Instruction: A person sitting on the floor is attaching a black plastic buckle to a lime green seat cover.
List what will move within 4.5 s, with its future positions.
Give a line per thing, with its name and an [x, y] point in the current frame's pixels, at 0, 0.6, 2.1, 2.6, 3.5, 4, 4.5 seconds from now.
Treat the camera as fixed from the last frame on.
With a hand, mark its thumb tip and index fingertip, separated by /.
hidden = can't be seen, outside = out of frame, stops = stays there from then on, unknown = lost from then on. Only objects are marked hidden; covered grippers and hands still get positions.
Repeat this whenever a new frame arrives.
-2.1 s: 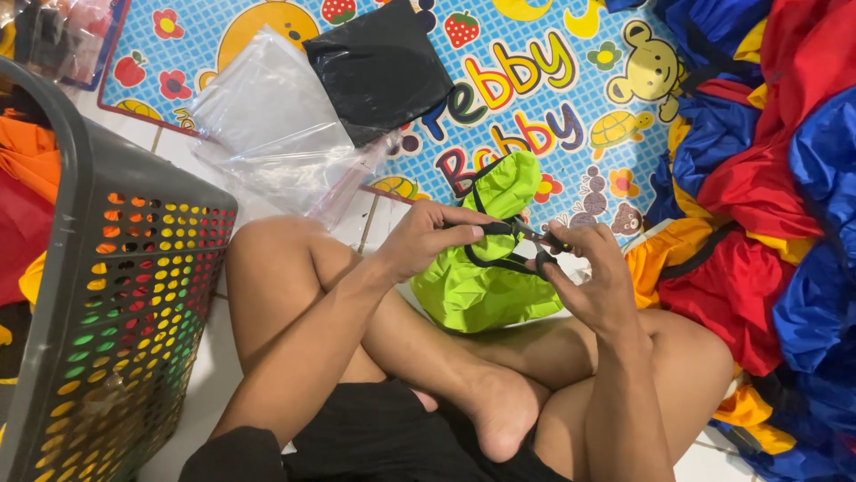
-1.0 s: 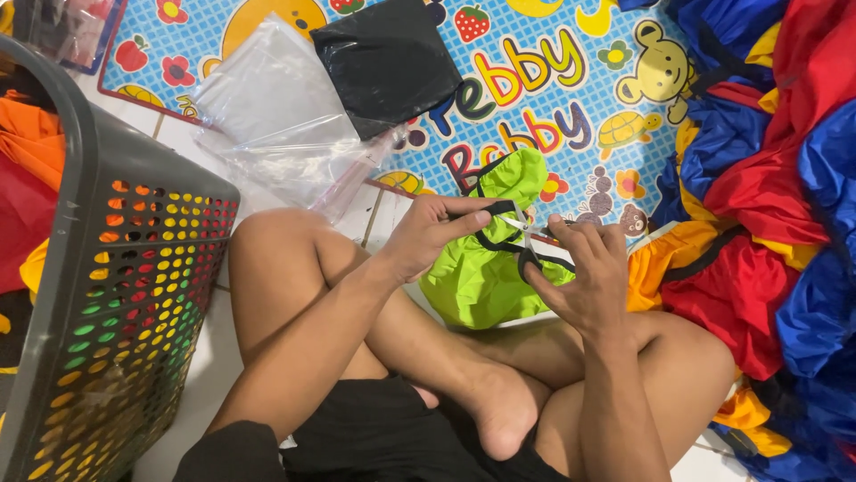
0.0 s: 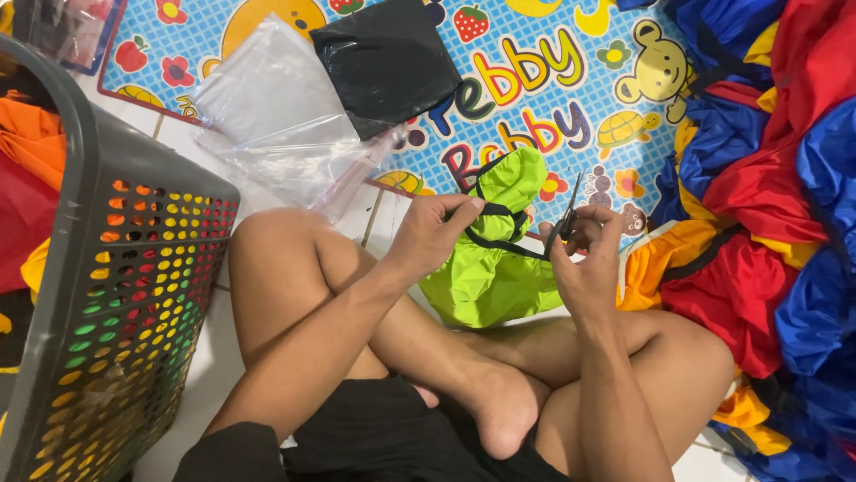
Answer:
small black-handled scissors: [567, 221] [557, 225] [581, 198] [534, 230] [524, 227] [560, 218] [539, 218]
left hand: [474, 208]/[485, 210] [482, 216]/[496, 207] [497, 228]/[495, 205] [509, 236]/[521, 215] [493, 233]/[504, 224] [519, 264]/[514, 232] [515, 237]/[500, 242]
right hand: [541, 226]/[581, 210] [531, 231]/[571, 221] [593, 221]/[590, 211] [512, 248]/[519, 236] [513, 253]/[519, 238] [555, 228]/[561, 238] [531, 226]/[542, 232]

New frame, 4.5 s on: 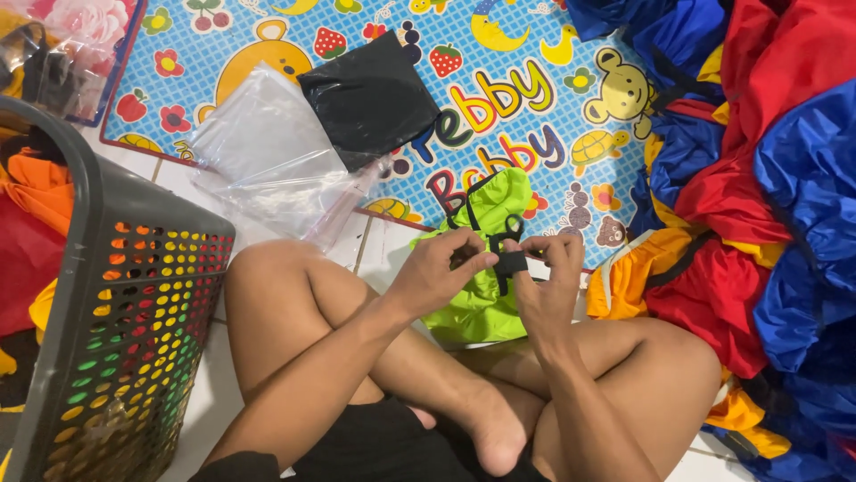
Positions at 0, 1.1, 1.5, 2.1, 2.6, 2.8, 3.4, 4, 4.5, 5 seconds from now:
lime green cover with black trim: [484, 274] [485, 285] [478, 285] [494, 291] [510, 280] [498, 278] [485, 283] [511, 278] [521, 280] [488, 285]
small black-handled scissors: [516, 234] [508, 248] [503, 253] [589, 234] [643, 240] [614, 222] [507, 224] [595, 223] [666, 232] [543, 233]
left hand: [493, 252]/[480, 258] [493, 261]/[484, 277] [490, 274]/[485, 285] [462, 289]/[463, 291] [432, 265]/[430, 266] [439, 258]/[441, 265] [476, 265]/[477, 268] [456, 265]/[463, 268] [443, 263]/[443, 263] [471, 276]/[474, 275]
right hand: [510, 242]/[521, 247] [524, 258]/[515, 280] [513, 265]/[508, 285] [600, 244]/[592, 271] [650, 233]/[638, 262] [627, 223]/[608, 234] [498, 241]/[511, 262] [592, 232]/[598, 263] [659, 231]/[649, 260] [498, 255]/[488, 239]

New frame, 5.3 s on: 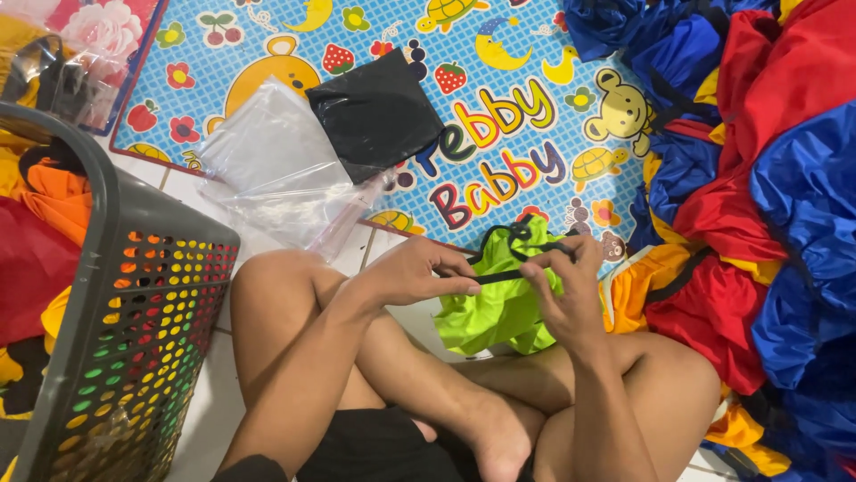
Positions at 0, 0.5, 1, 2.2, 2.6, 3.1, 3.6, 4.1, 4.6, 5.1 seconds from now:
lime green cover with black trim: [503, 292] [515, 296] [527, 297] [483, 248] [477, 265] [470, 284] [485, 313] [474, 298] [476, 293] [469, 299]
small black-handled scissors: [538, 242] [616, 236] [664, 244] [595, 229] [580, 224] stops
left hand: [476, 286]/[482, 285] [455, 284]/[460, 278] [439, 270]/[446, 270] [416, 222]/[416, 220] [474, 331]/[474, 333] [442, 246]/[461, 214] [481, 260]/[487, 240] [476, 247]/[485, 254] [485, 260]/[494, 241] [485, 275]/[490, 264]
right hand: [528, 264]/[531, 273] [610, 257]/[607, 264] [657, 248]/[650, 260] [611, 240]/[618, 223] [573, 240]/[569, 236] [480, 251]/[481, 244] [524, 278]/[512, 274] [507, 276]/[498, 271] [514, 270]/[511, 259] [501, 275]/[501, 253]

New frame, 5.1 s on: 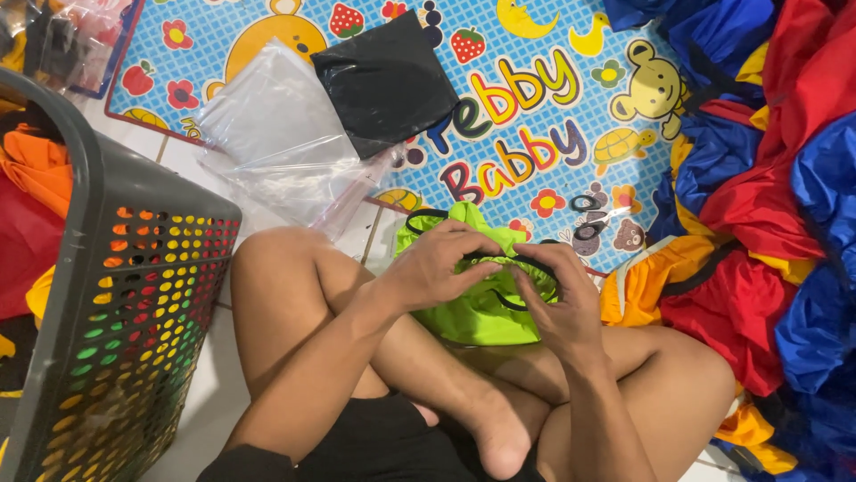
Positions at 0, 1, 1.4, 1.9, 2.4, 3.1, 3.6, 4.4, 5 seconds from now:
lime green cover with black trim: [479, 292] [479, 294] [482, 295] [496, 292] [487, 300] [487, 291] [476, 269] [485, 257] [480, 260]
small black-handled scissors: [593, 214] [593, 214] [593, 214] [593, 214] [583, 216] [585, 220] [577, 224] [592, 260] [533, 270]
left hand: [498, 267]/[503, 255] [503, 263]/[507, 265] [504, 261]/[509, 255] [500, 261]/[498, 257] [479, 247]/[496, 250] [490, 257]/[489, 264] [482, 261]/[496, 268] [484, 246]/[491, 248] [483, 243]/[484, 245]
right hand: [514, 268]/[517, 245] [514, 272]/[515, 261] [523, 268]/[525, 246] [559, 226]/[557, 219] [581, 234]/[583, 231] [579, 224]/[602, 235] [573, 235]/[596, 228] [620, 240]/[559, 242] [513, 297]/[530, 269]

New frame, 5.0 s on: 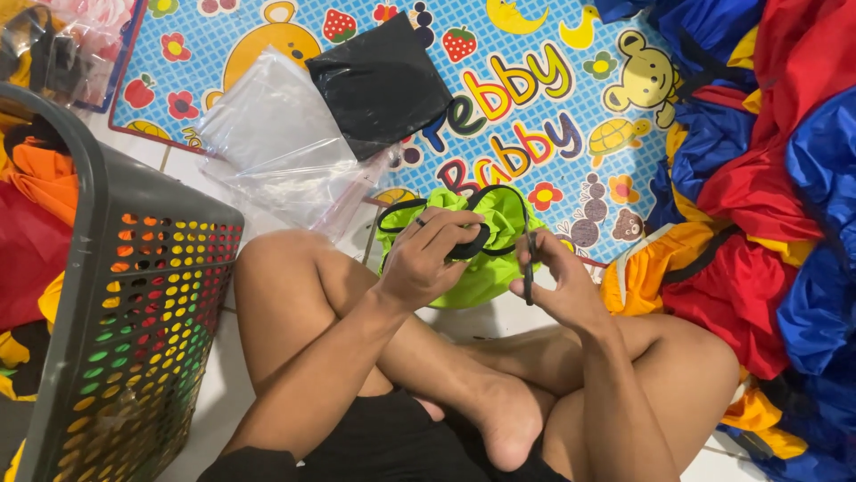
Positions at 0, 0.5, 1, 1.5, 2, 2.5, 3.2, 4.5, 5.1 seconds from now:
small black-handled scissors: [528, 261] [502, 264] [499, 257] [497, 258] [509, 254] [495, 263] [511, 257] [546, 213] [538, 245]
left hand: [476, 235]/[477, 237] [481, 239]/[475, 243] [479, 239]/[468, 241] [474, 236]/[467, 238] [475, 246]/[477, 239] [468, 236]/[468, 242] [471, 232]/[469, 236] [484, 255]/[487, 210] [493, 259]/[484, 245]
right hand: [510, 288]/[526, 260] [484, 284]/[511, 264] [492, 277]/[516, 265] [491, 277]/[507, 269] [502, 270]/[519, 268] [494, 289]/[517, 275] [494, 272]/[517, 278] [556, 227]/[545, 230] [519, 263]/[529, 260]

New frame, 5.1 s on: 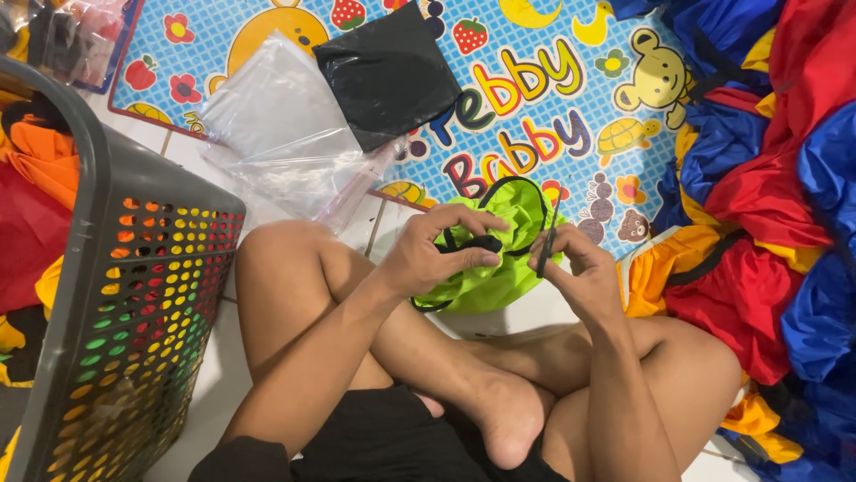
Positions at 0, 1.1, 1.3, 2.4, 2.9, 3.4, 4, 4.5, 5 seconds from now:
small black-handled scissors: [548, 244] [522, 265] [519, 268] [519, 264] [515, 259] stops
left hand: [504, 257]/[494, 242] [487, 234]/[486, 223] [488, 231]/[488, 221] [482, 236]/[481, 219] [483, 236]/[484, 220] [483, 239]/[484, 222] [490, 234]/[490, 214] [485, 229]/[496, 220] [485, 223]/[487, 213]
right hand: [527, 262]/[537, 258] [506, 296]/[528, 286] [504, 296]/[526, 288] [511, 284]/[527, 299] [508, 283]/[538, 277] [510, 285]/[539, 282] [515, 274]/[531, 285] [509, 285]/[534, 280] [515, 277]/[540, 281]

